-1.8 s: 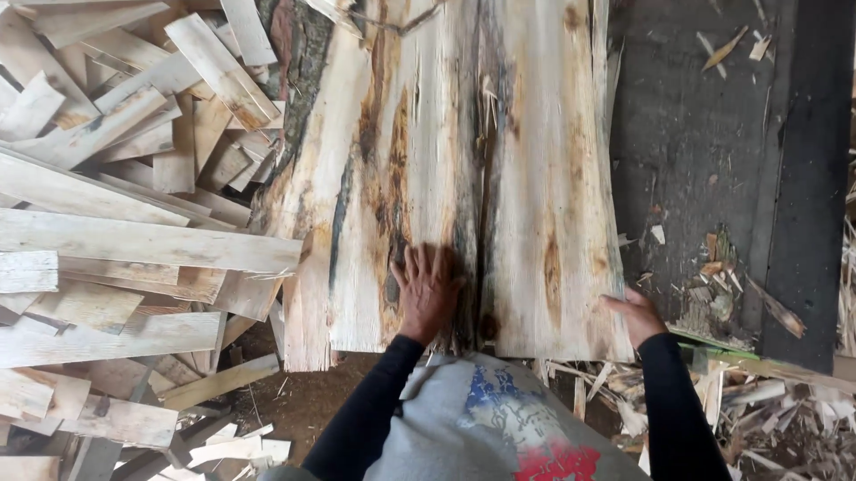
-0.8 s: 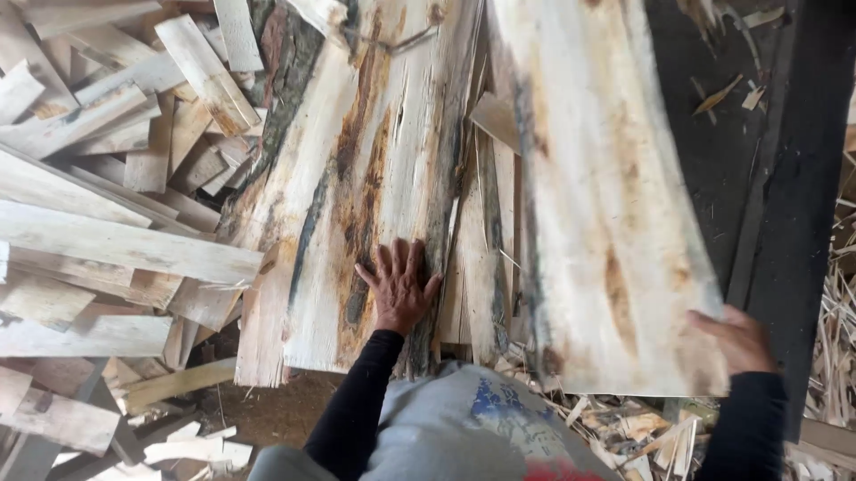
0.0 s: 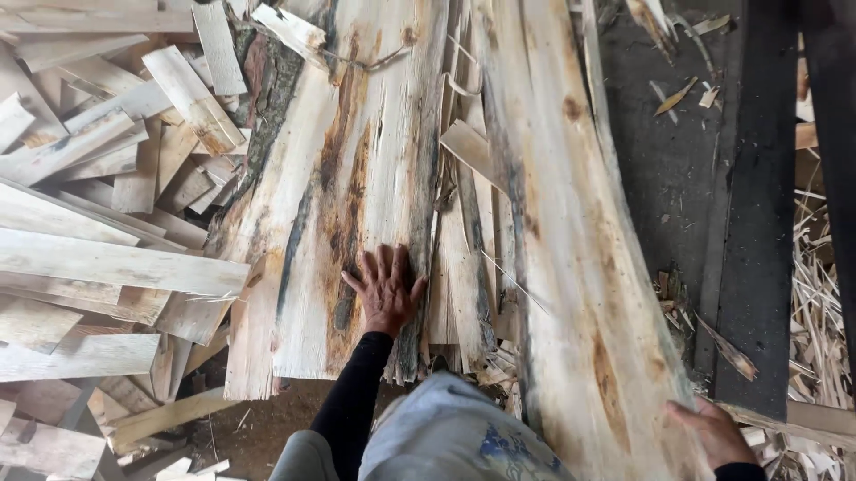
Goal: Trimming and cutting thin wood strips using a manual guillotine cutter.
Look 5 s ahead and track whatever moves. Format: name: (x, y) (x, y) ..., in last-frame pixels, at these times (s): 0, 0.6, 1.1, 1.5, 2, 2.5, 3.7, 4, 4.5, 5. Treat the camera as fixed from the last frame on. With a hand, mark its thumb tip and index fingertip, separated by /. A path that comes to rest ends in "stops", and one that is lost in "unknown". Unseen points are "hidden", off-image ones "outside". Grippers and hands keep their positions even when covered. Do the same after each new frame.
long pale wood veneer sheet with a knot: (575, 234) (596, 286) (590, 333) (610, 385) (654, 336) (630, 292) (621, 258) (617, 264) (626, 280) (617, 294)
left hand: (425, 279)/(400, 245) (430, 266)/(405, 231) (450, 284)/(435, 265) (531, 357)/(530, 344) (563, 344)/(544, 315) (487, 280)/(482, 267) (369, 89)/(374, 83) (281, 158)/(300, 159) (552, 444)/(544, 429) (575, 445)/(570, 423)
right hand: (669, 401)/(699, 406) outside outside outside outside outside/(727, 480) (568, 294)/(600, 275) (569, 294)/(600, 275) (591, 309)/(623, 288) outside

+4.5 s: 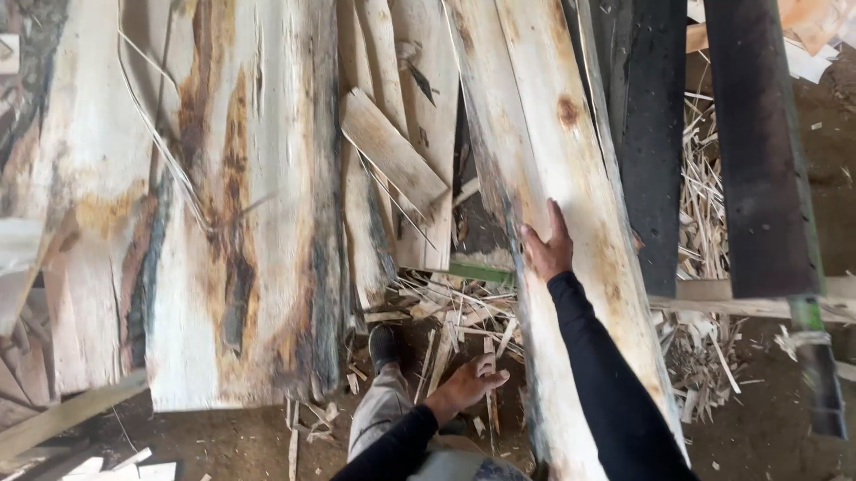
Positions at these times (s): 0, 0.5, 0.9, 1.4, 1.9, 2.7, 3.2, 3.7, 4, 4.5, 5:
long pale wood veneer sheet with a knot: (555, 194) (548, 212) (515, 226) (536, 168) (580, 158) (621, 178) (624, 166) (627, 154) (610, 169) (622, 160) (580, 153)
green guillotine blade arm with black handle: (762, 147) (762, 147) (762, 147) (762, 147) (762, 147) (789, 134) (764, 123) (762, 135) (741, 140) (746, 138) (749, 136)
left hand: (505, 374)/(496, 359) (526, 372)/(519, 349) (496, 353)/(489, 323) (482, 305)/(481, 274) (507, 312)/(502, 301) (545, 341)/(542, 325) (549, 332)/(543, 315) (545, 347)/(540, 322) (543, 326)/(537, 313) (546, 295)/(540, 268) (491, 290)/(497, 285)
right hand: (524, 232)/(553, 203) (599, 396)/(642, 374) (575, 392)/(589, 374) (576, 357)/(583, 346) (584, 323)/(586, 311) (814, 365)/(791, 347) (790, 350)/(770, 328) (802, 349)/(783, 330) (758, 349)/(749, 330) (756, 356)/(749, 328) (762, 355)/(752, 332)

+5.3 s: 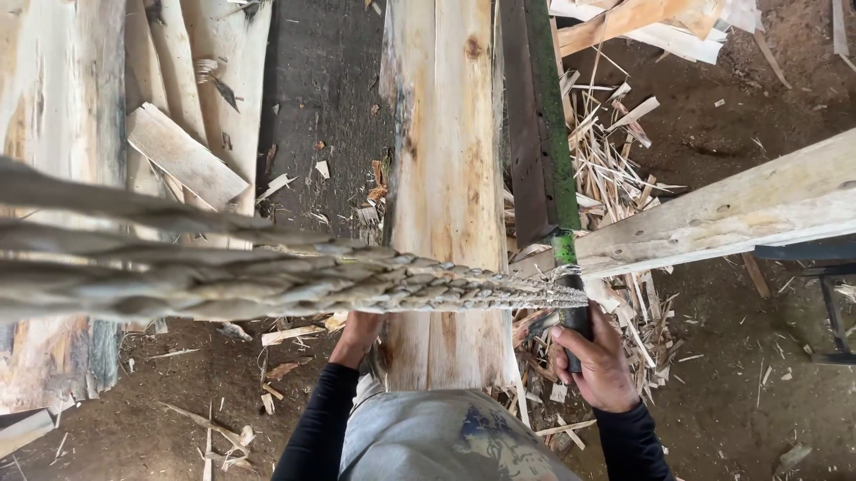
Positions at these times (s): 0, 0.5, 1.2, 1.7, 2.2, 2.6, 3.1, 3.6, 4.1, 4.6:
long pale wood veneer sheet with a knot: (448, 160) (450, 153) (455, 152) (458, 138) (451, 142) (434, 139) (434, 131) (435, 118) (450, 136) (422, 154)
green guillotine blade arm with black handle: (539, 120) (542, 126) (534, 142) (531, 141) (510, 156) (529, 136) (534, 121) (532, 111) stops
left hand: (385, 305)/(388, 295) (387, 285)/(391, 282) (403, 286)/(391, 255) (406, 228)/(408, 219) (408, 213)/(407, 205) (380, 241)/(371, 227) (483, 259)/(452, 219) (462, 242)/(450, 216) (385, 212)/(386, 221) (387, 282)/(380, 251)
right hand: (556, 330)/(560, 302) (554, 331)/(566, 288) (547, 333)/(555, 307) (530, 325)/(546, 304) (502, 332)/(518, 311) (539, 320)/(549, 292) (543, 311)/(549, 307) (542, 309)/(546, 300) (539, 313)/(547, 301) (543, 308)/(545, 306)

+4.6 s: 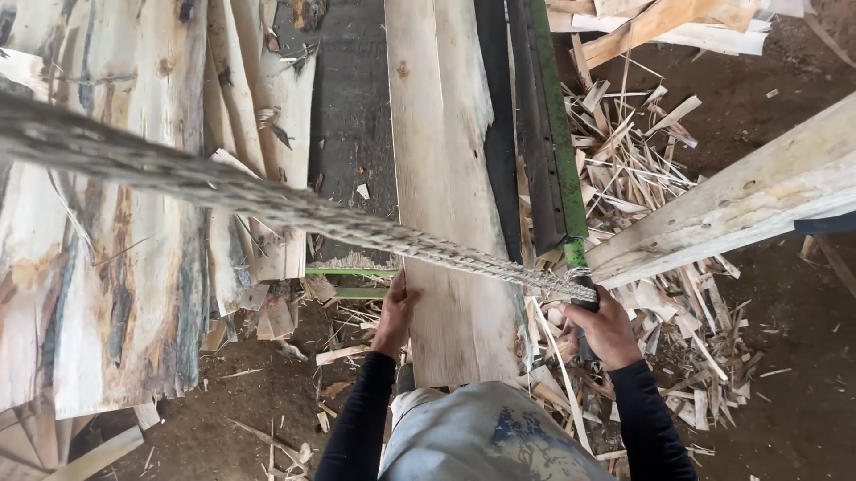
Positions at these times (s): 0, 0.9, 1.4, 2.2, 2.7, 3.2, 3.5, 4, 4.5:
long pale wood veneer sheet with a knot: (444, 174) (475, 184) (496, 195) (503, 184) (502, 174) (505, 170) (501, 174) (498, 184) (502, 183)
green guillotine blade arm with black handle: (546, 127) (551, 123) (547, 128) (545, 132) (541, 142) (545, 144) (543, 148) (535, 170) (540, 173)
left hand: (419, 293)/(412, 265) (449, 336)/(442, 300) (476, 335)/(461, 315) (472, 292)/(474, 279) (496, 277)/(488, 255) (499, 273)/(487, 255) (497, 274)/(486, 255) (497, 277)/(487, 259) (500, 268)/(488, 248)
right hand: (565, 308)/(569, 307) (575, 309)/(577, 301) (567, 303)/(572, 301) (566, 311)/(569, 306) (562, 315)/(565, 304) (565, 321)/(566, 309) (561, 326)/(562, 321) (549, 339)/(557, 329) (549, 326)/(560, 315)

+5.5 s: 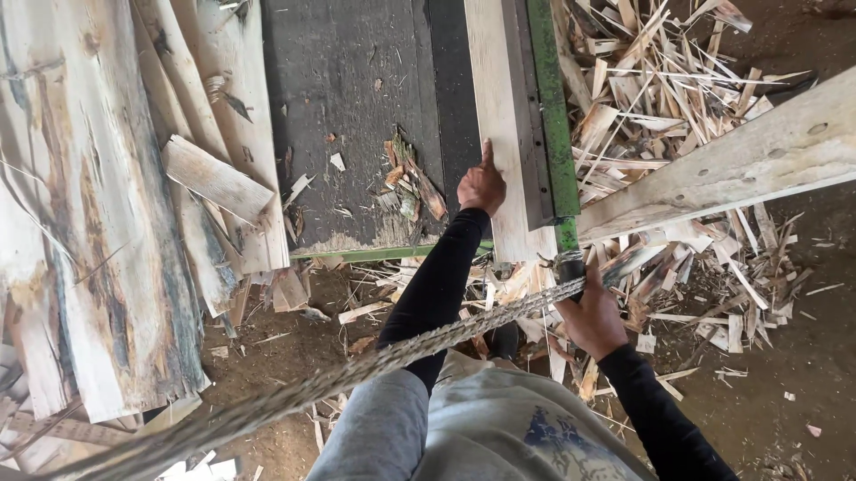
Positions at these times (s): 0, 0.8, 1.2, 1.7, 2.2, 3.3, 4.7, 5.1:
long pale wood veneer sheet with a knot: (503, 100) (501, 116) (501, 129) (498, 123) (475, 105) (197, 137) stops
green guillotine blade arm with black handle: (543, 114) (539, 128) (538, 136) (532, 135) (539, 93) (537, 65) stops
pale veneer offcut with one ragged edge: hidden hidden hidden hidden (563, 41) (539, 76) (591, 120) (652, 49)
left hand: (498, 172)/(485, 136) (492, 183)/(479, 138) (486, 180)/(478, 141) (487, 180)/(479, 135) (472, 227)/(475, 225) (416, 230)/(387, 202) (445, 205)/(422, 185) (473, 187)/(465, 168)
right hand: (564, 300)/(579, 275) (559, 290)/(579, 273) (563, 291)/(584, 274) (555, 293)/(570, 273) (567, 307)/(561, 296) (538, 279)/(520, 276) (626, 145)/(617, 165) (702, 139)/(681, 196)

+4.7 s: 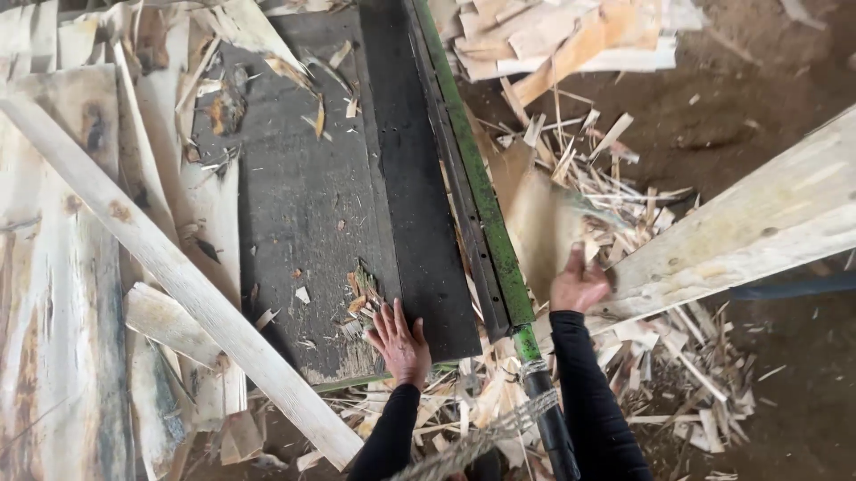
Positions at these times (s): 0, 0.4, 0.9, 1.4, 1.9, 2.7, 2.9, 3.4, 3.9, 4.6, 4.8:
green guillotine blade arm with black handle: (471, 180) (471, 180) (471, 180) (470, 178) (469, 184) (452, 192) (452, 197) (453, 204) (457, 209) stops
pale veneer offcut with one ragged edge: (542, 227) (581, 177) (534, 99) (405, 181) (421, 226) (439, 241) (447, 235) (453, 225) (456, 237) (459, 258) (467, 255)
left hand: (417, 318)/(393, 300) (443, 302)/(433, 283) (510, 243)/(489, 194) (394, 313)/(386, 284) (428, 409)/(410, 371) (449, 437)/(430, 401) (456, 410)/(435, 378) (472, 384)/(461, 365) (476, 415)/(477, 404) (462, 457)/(461, 429) (479, 443)/(482, 424)
right hand: (577, 250)/(573, 268) (640, 259)/(636, 308) (589, 338)/(596, 321) (586, 403)/(570, 382) (540, 411)/(541, 382) (528, 417)/(532, 395) (524, 416)/(528, 393) (521, 419)/(523, 379) (520, 421)/(521, 387) (529, 422)/(527, 384) (530, 423)/(527, 382)

